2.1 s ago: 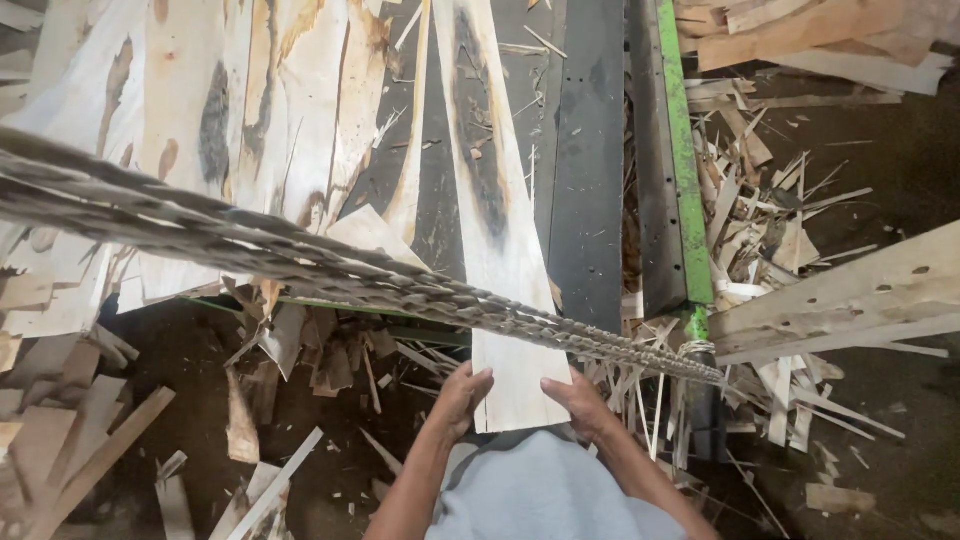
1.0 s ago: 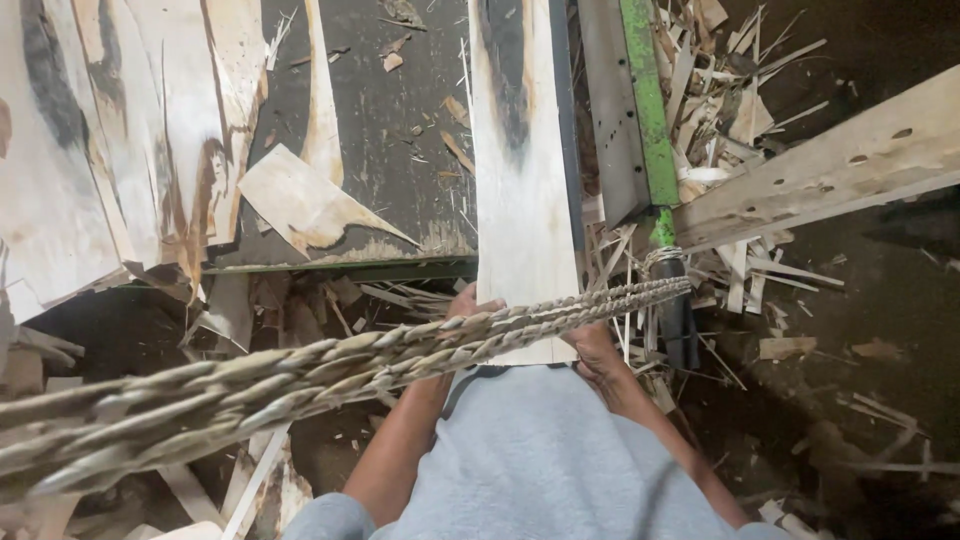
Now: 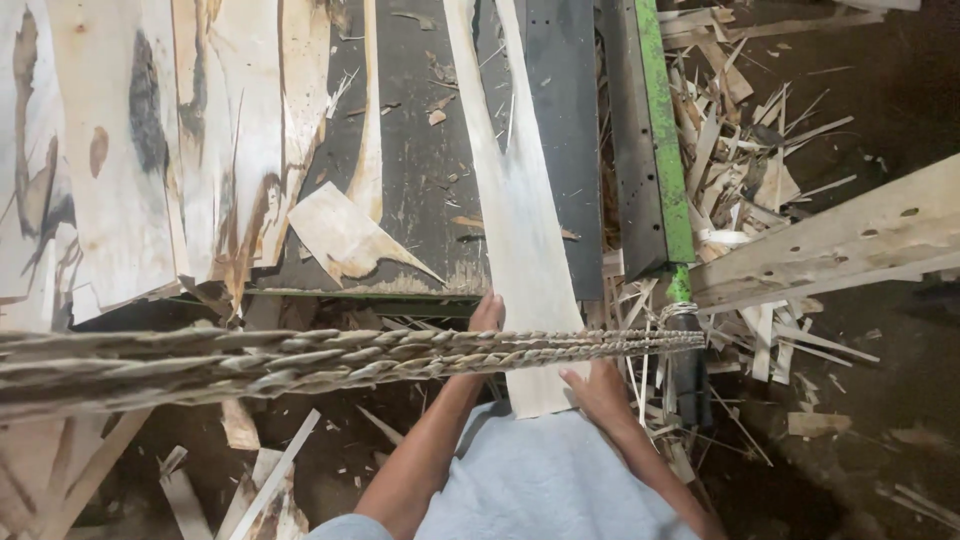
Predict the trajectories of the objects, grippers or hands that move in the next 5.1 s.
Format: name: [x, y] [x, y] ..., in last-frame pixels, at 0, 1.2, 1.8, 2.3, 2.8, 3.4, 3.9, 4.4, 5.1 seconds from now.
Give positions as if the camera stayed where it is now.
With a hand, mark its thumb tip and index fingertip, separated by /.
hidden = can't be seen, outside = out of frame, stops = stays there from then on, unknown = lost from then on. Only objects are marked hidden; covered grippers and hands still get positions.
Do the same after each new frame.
long narrow veneer sheet with dark slit: [518, 202] [539, 167] [472, 218] [481, 205] [465, 208] [346, 271] [194, 322] outside outside
left hand: [499, 298]/[509, 285] [546, 305]/[518, 266] [506, 306]/[474, 261] [524, 269]/[472, 262] [476, 290]/[468, 280] [341, 337]/[335, 323] [205, 399]/[197, 389] outside outside
right hand: [560, 374]/[579, 358] [568, 395]/[573, 363] [548, 384]/[549, 343] [602, 371]/[592, 355] [575, 392]/[565, 366] [473, 409]/[473, 380] [372, 391]/[362, 371] outside outside

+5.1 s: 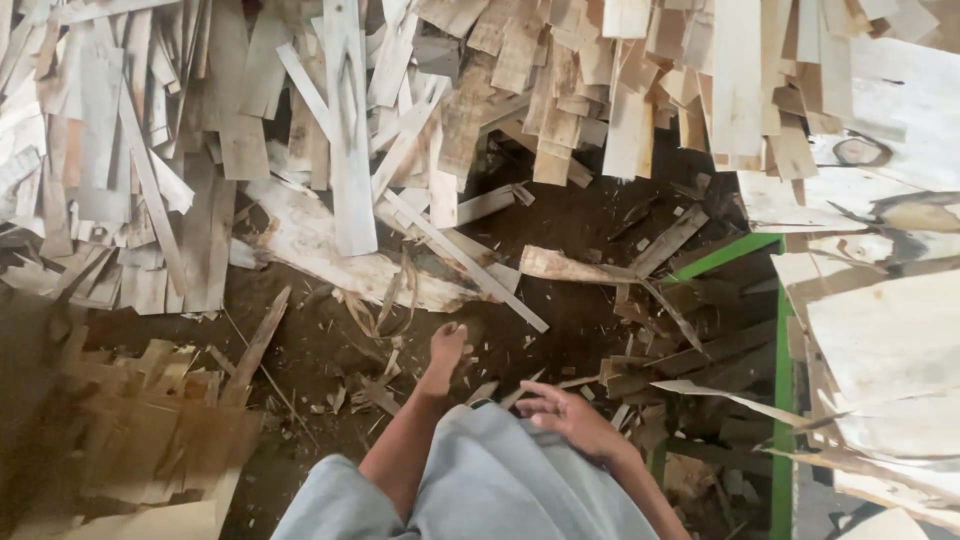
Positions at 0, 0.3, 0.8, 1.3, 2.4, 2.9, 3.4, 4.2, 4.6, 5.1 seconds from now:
left hand: [463, 326]/[459, 323] [558, 348]/[555, 342] [733, 360]/[729, 345] [826, 362]/[813, 344] [835, 364]/[854, 319] [786, 358]/[774, 349] [800, 353]/[808, 354] [770, 389]/[779, 393] [869, 413]/[872, 409] [790, 377]/[787, 386]
right hand: [533, 419]/[526, 384] [613, 435]/[609, 406] [728, 477]/[731, 465] [781, 467]/[793, 462] [846, 507]/[845, 507] [825, 498]/[833, 497] [825, 531]/[809, 516] outside outside outside

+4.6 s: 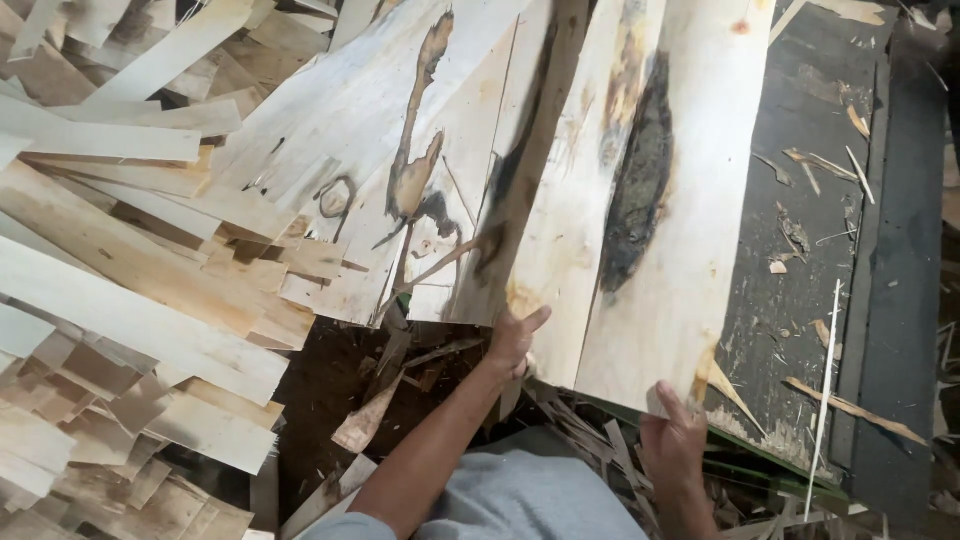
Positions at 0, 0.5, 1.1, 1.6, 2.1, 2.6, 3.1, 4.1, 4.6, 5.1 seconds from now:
wide veneer sheet with large dark oval knot: [642, 172] [613, 183] [610, 179] [636, 162] stops
pale veneer sheet with brown bark streak: [360, 112] [360, 112] [360, 112] [360, 112] [360, 112] [371, 95] [370, 70] [345, 52] [490, 42] [500, 63]
short narrow veneer strip: hidden hidden hidden hidden [313, 193] [313, 193] [335, 191] [337, 123] [513, 230] [529, 200]
left hand: [545, 312]/[540, 302] [502, 338]/[506, 339] [481, 316]/[464, 303] [460, 313]/[428, 297] [379, 254]/[344, 251] [338, 219]/[336, 227] [365, 223]/[370, 224] [346, 222]/[334, 199] [476, 208]/[455, 176] [418, 242]/[389, 213]
right hand: [664, 385]/[671, 374] [635, 379]/[665, 367] [570, 377]/[564, 335] [564, 341]/[565, 309] [424, 253]/[411, 241] [392, 242]/[385, 240] [396, 222]/[396, 227] [390, 176]/[399, 164] [580, 163]/[585, 158] [453, 277]/[462, 236]

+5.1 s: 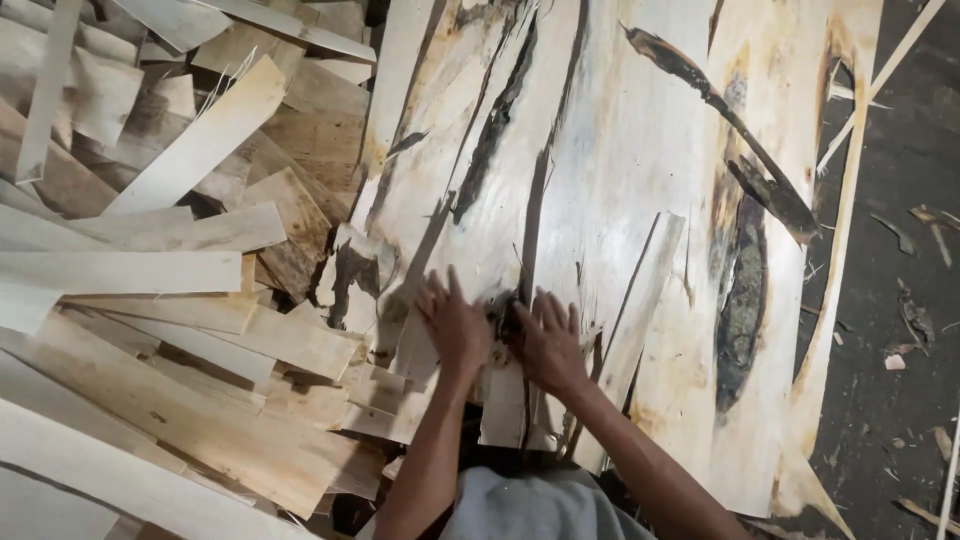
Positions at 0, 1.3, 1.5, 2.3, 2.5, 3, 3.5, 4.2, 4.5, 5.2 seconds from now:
wide veneer sheet with dark notched end: [502, 202] [528, 212] [556, 229] [791, 213] [759, 245] [626, 246] [621, 251] [785, 322] outside [900, 378]
left hand: [480, 301]/[450, 270] [514, 325]/[505, 320] [522, 350]/[516, 346] [868, 521]/[872, 420] [860, 481]/[806, 429] [552, 385]/[516, 341] [555, 356]/[547, 344] [775, 530]/[764, 516] outside [736, 477]/[725, 463]
right hand: [517, 343]/[529, 298] [551, 332]/[558, 304] [559, 339]/[576, 311] [613, 336]/[610, 325] [605, 368]/[601, 356] [612, 445]/[606, 434] [747, 441]/[814, 427] [647, 499]/[666, 471] [716, 534]/[748, 503] outside

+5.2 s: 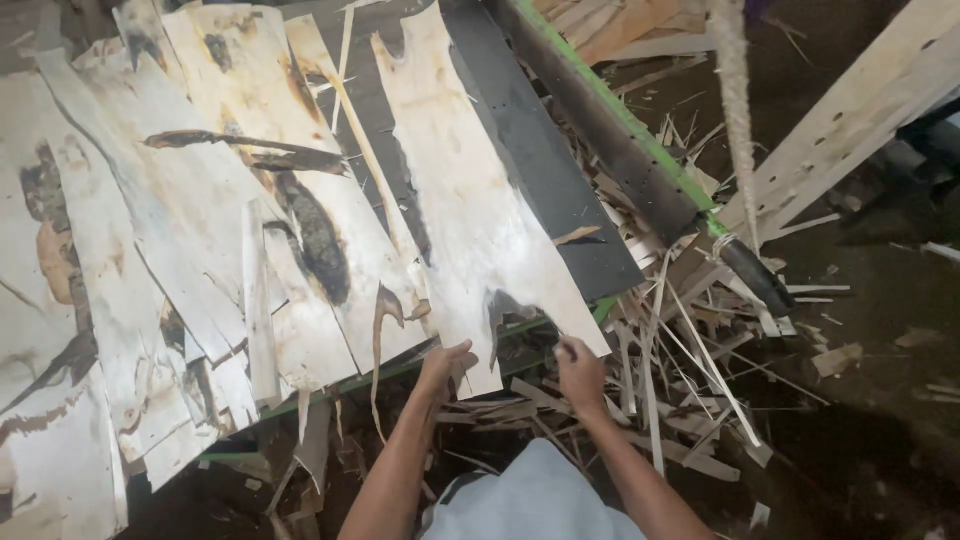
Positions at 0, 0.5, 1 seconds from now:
wide veneer sheet with dark notched end: [468, 202] [465, 186] [484, 235]
left hand: [468, 342]/[470, 339] [456, 337]/[451, 328] [458, 392]/[453, 386]
right hand: [556, 352]/[562, 339] [574, 337]/[582, 333] [592, 269]/[587, 260]

